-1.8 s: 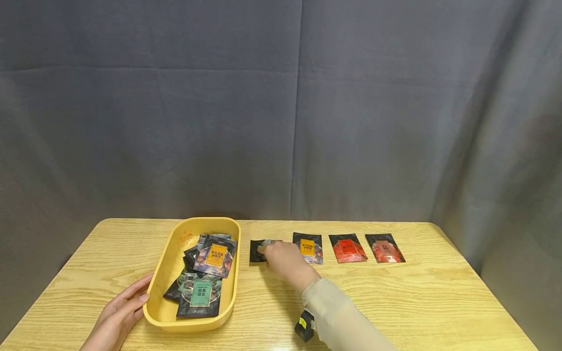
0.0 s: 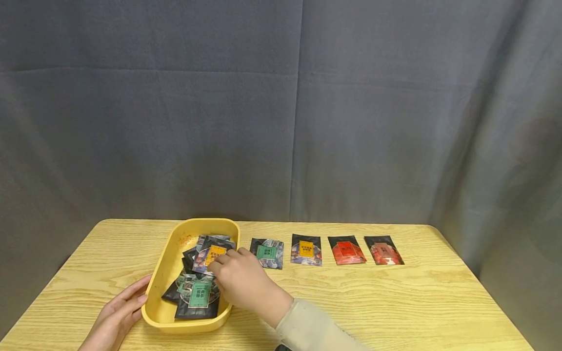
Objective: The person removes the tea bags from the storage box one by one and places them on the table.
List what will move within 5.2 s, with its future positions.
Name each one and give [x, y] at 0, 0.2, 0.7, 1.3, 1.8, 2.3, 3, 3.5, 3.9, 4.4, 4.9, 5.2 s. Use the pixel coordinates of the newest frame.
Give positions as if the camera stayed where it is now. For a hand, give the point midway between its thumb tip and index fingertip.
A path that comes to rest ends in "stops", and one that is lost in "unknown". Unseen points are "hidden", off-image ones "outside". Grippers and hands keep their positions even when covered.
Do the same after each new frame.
black tea bag with green label: [198, 297] [198, 297] [192, 300] [190, 300] [191, 297] [191, 293] [190, 289] [195, 285] [220, 280] [243, 278] [254, 277] [258, 284]
right hand: [219, 268] [208, 277] [199, 292] [195, 296] [196, 296] [199, 288] [204, 282] [210, 276] [231, 271] [252, 270] [265, 272] [267, 279]

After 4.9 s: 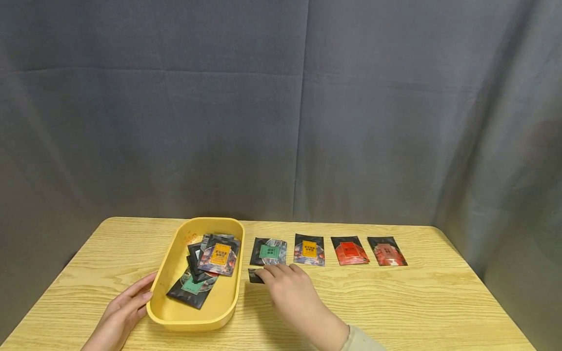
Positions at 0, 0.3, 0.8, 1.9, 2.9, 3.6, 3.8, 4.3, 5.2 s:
black tea bag with green label: [257, 276] [262, 283] [263, 288] [269, 297] stops
purple tea bag with orange label: [220, 254] [220, 254] [220, 254] [220, 254] [220, 254] [216, 255] [213, 256] [209, 256] [205, 256]
right hand: [268, 271] [270, 278] [268, 285] [257, 277] [236, 254] [223, 255] [218, 256] [219, 259] [213, 257]

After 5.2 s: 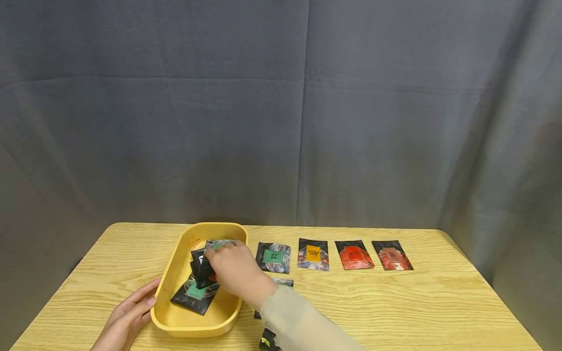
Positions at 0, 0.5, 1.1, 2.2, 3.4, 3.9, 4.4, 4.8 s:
purple tea bag with orange label: [209, 260] [217, 267] [263, 260] [301, 279] [308, 289] [306, 294] [316, 291] [316, 291]
right hand: [217, 261] [232, 256] [270, 258] [305, 274] [309, 290] [302, 289] [278, 268] [248, 256]

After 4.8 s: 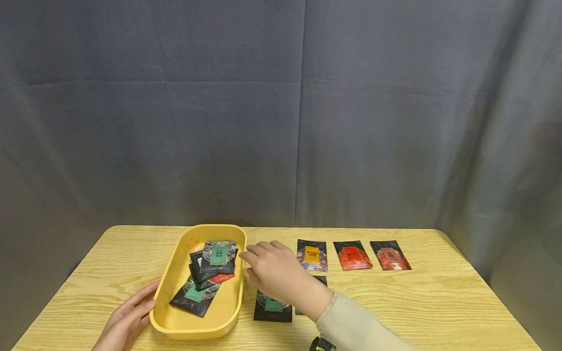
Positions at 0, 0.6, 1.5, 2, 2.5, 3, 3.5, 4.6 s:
black tea bag with green label: [219, 257] [219, 257] [213, 256] [212, 256] [213, 254] [210, 251] [208, 250] [231, 252]
right hand: [247, 257] [227, 253] [221, 261] [221, 262] [219, 262] [220, 251] [221, 247] [241, 249]

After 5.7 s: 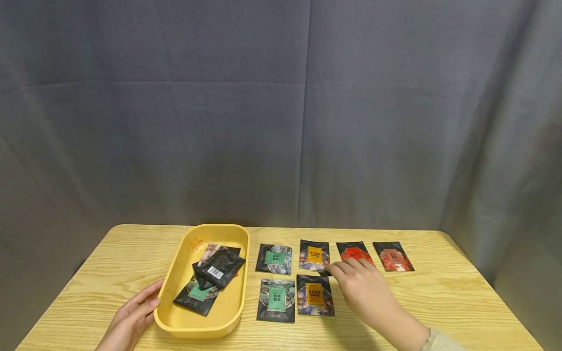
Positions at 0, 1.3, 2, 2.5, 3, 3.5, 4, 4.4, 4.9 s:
black tea bag with green label: [328, 271] [352, 290] [354, 296] stops
right hand: [330, 267] [355, 285] [350, 297] [348, 299] [331, 291] [302, 280] [269, 268] [250, 260] [230, 257]

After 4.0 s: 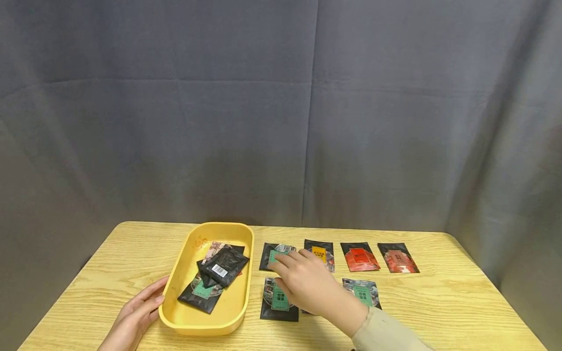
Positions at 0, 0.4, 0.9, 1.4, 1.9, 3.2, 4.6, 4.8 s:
black tea bag with barcode: [225, 265] [225, 265] [225, 265] [215, 267] [214, 265] [213, 255] [234, 269] [252, 269]
right hand: [273, 267] [254, 259] [234, 255] [222, 258] [220, 266] [227, 253] [249, 266] [264, 265]

